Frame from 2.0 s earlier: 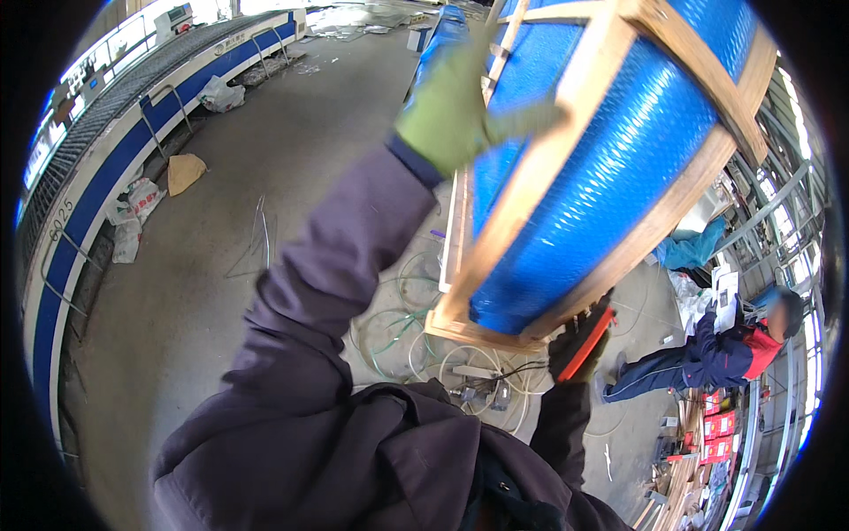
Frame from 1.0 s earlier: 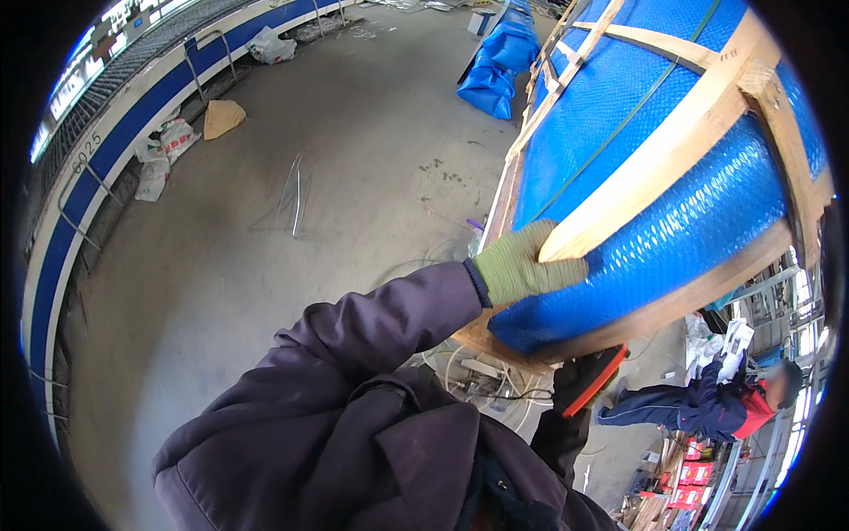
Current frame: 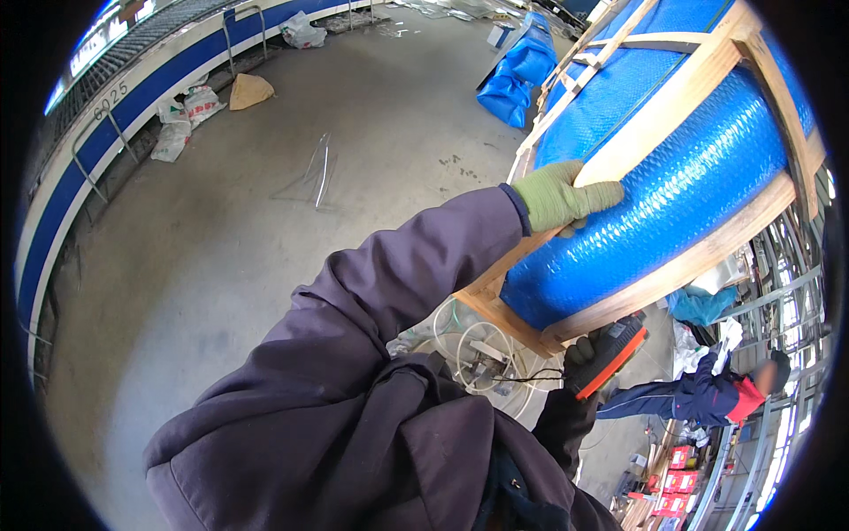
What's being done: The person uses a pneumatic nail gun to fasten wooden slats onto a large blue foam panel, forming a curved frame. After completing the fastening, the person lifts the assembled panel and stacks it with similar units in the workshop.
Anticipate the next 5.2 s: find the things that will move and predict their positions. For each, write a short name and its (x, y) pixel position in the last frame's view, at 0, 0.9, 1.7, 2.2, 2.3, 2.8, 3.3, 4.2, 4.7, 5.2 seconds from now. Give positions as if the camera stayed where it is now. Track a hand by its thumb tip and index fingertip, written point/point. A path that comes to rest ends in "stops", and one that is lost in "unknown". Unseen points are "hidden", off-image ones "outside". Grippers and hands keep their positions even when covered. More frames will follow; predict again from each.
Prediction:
blue wrapped panel in wooden frame: (657, 159) (646, 128) (649, 160) (612, 169) (612, 161) (643, 172) (654, 162) (665, 171) (671, 161) (660, 129)
orange crane remote control: (610, 356) (596, 360) (572, 311) (566, 284) (565, 275) (540, 338) (550, 336) (542, 376) (553, 358) (578, 266)
left hand: (622, 192)/(602, 198) (602, 164)/(589, 176) (569, 189)/(560, 171) (602, 139)/(597, 130) (599, 142)/(595, 132) (594, 176)/(590, 159) (592, 176)/(591, 164) (661, 168)/(651, 162) (668, 163)/(660, 158) (666, 136)/(657, 135)
right hand: (610, 341)/(614, 316) (616, 347)/(608, 321) (593, 313)/(584, 284) (593, 290)/(581, 275) (591, 289)/(580, 273) (558, 338)/(554, 329) (566, 340)/(561, 332) (559, 382)/(550, 372) (569, 361)/(560, 354) (591, 266)/(583, 268)

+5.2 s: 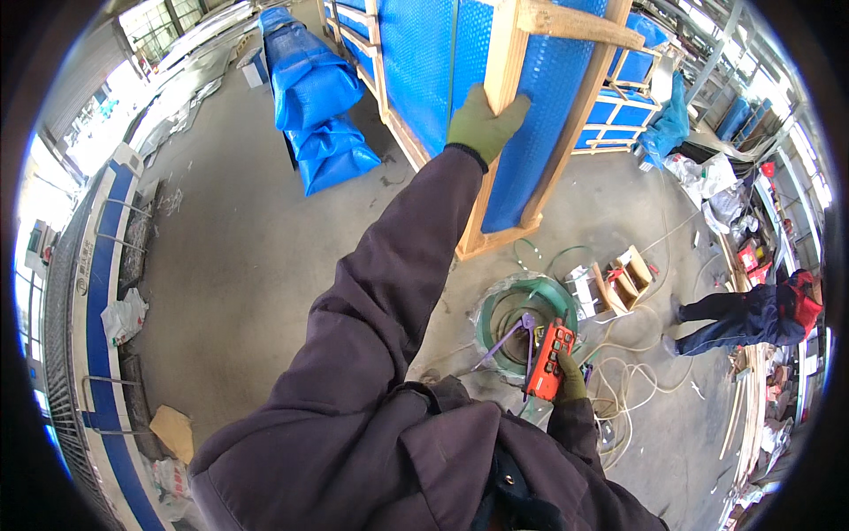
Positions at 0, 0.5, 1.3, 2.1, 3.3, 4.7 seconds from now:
blue wrapped panel in wooden frame: (497, 86) (453, 31) (431, 7) (439, 13) outside outside
orange crane remote control: (550, 360) (533, 263) (493, 142) (484, 81) (483, 74) (481, 61)
left hand: (525, 101)/(496, 95) (483, 29)/(465, 33) (455, 15)/(443, 19) outside (396, 3)/(391, 5) (438, 13)/(432, 13)
right hand: (563, 352)/(554, 344) (543, 252)/(535, 249) (501, 132)/(494, 137) (488, 73)/(484, 77) (481, 67)/(480, 72) (481, 55)/(481, 60)

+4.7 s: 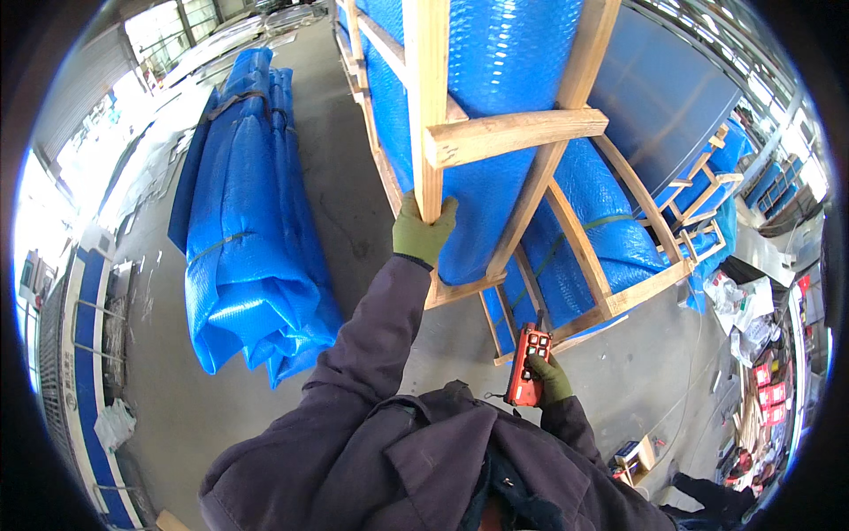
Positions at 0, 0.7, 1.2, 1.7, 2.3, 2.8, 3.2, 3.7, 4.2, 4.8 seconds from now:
blue wrapped panel in wooden frame: (484, 133) (495, 147) (445, 125) (385, 88) (373, 80) (382, 48) (382, 30) (390, 31) (383, 22) (365, 24)
orange crane remote control: (528, 366) (531, 377) (528, 345) (512, 339) (457, 284) (457, 228) (458, 182) (439, 145) (415, 119) (386, 88)
left hand: (450, 203)/(431, 195) (457, 190)/(442, 184) (409, 177)/(398, 168) (349, 133)/(341, 133) (346, 105)/(338, 104) (364, 68)/(358, 72) (365, 50)/(357, 52) (382, 47)/(374, 49) (381, 37)/(375, 40) (350, 31)/(347, 33)
right hand: (533, 356)/(529, 346) (540, 368)/(530, 356) (535, 337)/(521, 328) (517, 329)/(501, 319) (461, 274)/(452, 267) (462, 219)/(454, 218) (458, 171)/(454, 173) (438, 137)/(438, 140) (415, 113)/(416, 115) (386, 82)/(386, 87)

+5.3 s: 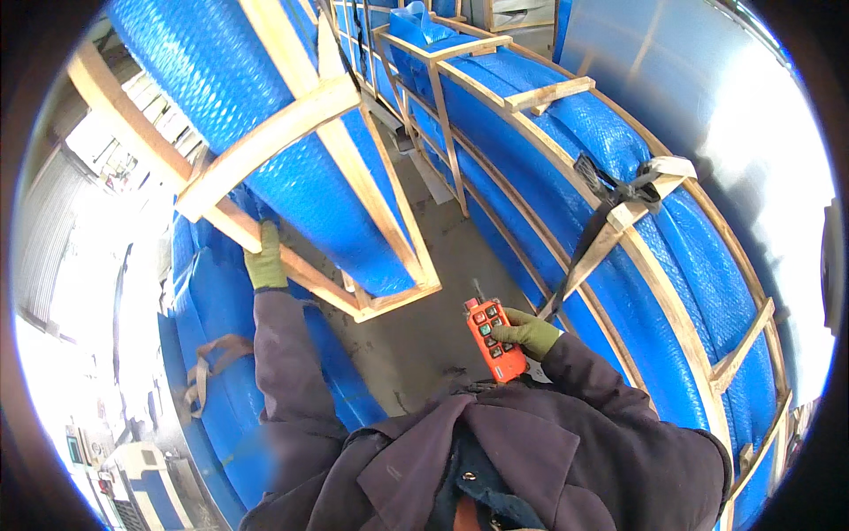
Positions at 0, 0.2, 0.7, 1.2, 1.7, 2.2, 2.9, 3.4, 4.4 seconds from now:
blue wrapped panel in wooden frame: (272, 153) (256, 154) (247, 152) (238, 145) (244, 118) (261, 91) (275, 69) (278, 64) (291, 53)
orange crane remote control: (496, 340) (460, 307) (419, 253) (402, 190) (394, 164) (380, 133) (376, 105) (380, 87) (364, 74)
left hand: (268, 222)/(269, 223) (245, 215)/(248, 217) (215, 204)/(219, 207) (203, 212)/(207, 214) (219, 166)/(219, 170) (242, 121)/(243, 124) (260, 91)/(259, 94) (271, 85)/(269, 89) (282, 65)/(279, 68)
right hand: (493, 333)/(481, 316) (457, 299)/(447, 288) (414, 243)/(410, 240) (398, 183)/(394, 185) (390, 155)/(390, 158) (377, 126)/(378, 129) (374, 98)/(375, 103) (378, 81)/(379, 86) (365, 66)/(364, 72)

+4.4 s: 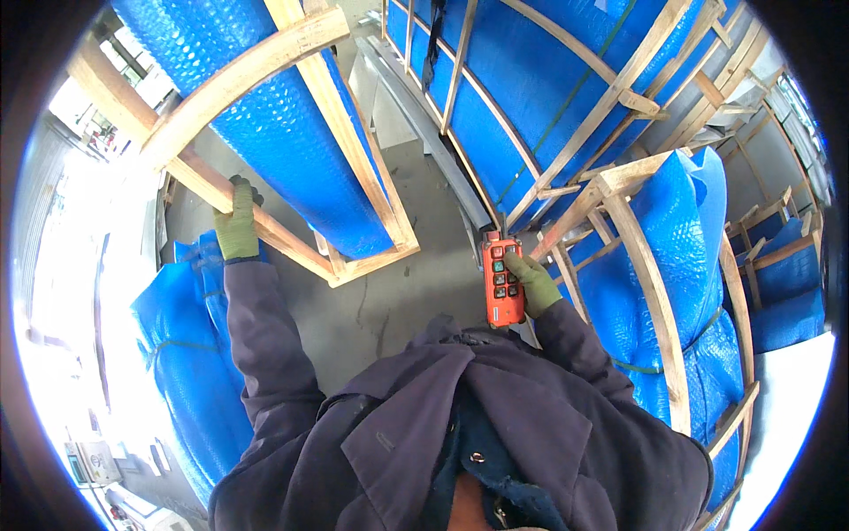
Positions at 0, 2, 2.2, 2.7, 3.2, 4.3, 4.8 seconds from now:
blue wrapped panel in wooden frame: (272, 126) (291, 13) (298, 4) outside (285, 28) outside (308, 29)
orange crane remote control: (503, 280) (496, 245) (496, 247) (495, 257) (496, 276) (521, 264) (522, 262)
left hand: (244, 184)/(242, 180) (215, 61)/(183, 68) (233, 77)/(203, 79) (276, 106)/(242, 105) (189, 83)/(157, 77) outside (310, 22)/(287, 1)
right hand: (510, 255)/(497, 256) (494, 213)/(483, 218) (496, 212)/(485, 218) (497, 223)/(487, 227) (496, 244)/(482, 248) (526, 230)/(512, 236) (538, 225)/(518, 233)

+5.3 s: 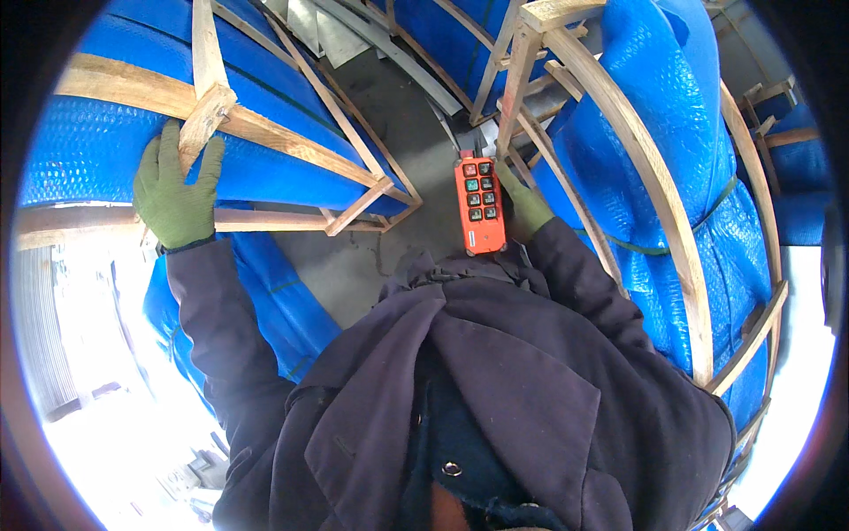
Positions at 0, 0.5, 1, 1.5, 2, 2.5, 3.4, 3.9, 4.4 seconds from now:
blue wrapped panel in wooden frame: (225, 133) (226, 138) (193, 132) (186, 136) (187, 139) (221, 108) (176, 144) (175, 111) (180, 79)
orange crane remote control: (480, 204) (478, 209) (469, 217) (460, 222) (443, 231) (449, 236) (441, 234) (449, 220) (454, 209)
left hand: (213, 138)/(175, 121) (214, 142)/(183, 122) (219, 137)/(187, 120) (227, 127)/(192, 110) (235, 108)/(202, 92) (255, 60)/(221, 43) (212, 85)/(177, 80) (219, 53)/(187, 49) (204, 67)/(171, 66)
right hand: (497, 166)/(476, 168) (476, 195)/(467, 181) (458, 208)/(454, 197) (446, 214)/(444, 202) (431, 226)/(432, 212) (447, 221)/(447, 207) (437, 229)/(434, 207) (447, 213)/(440, 191) (450, 199)/(442, 178)

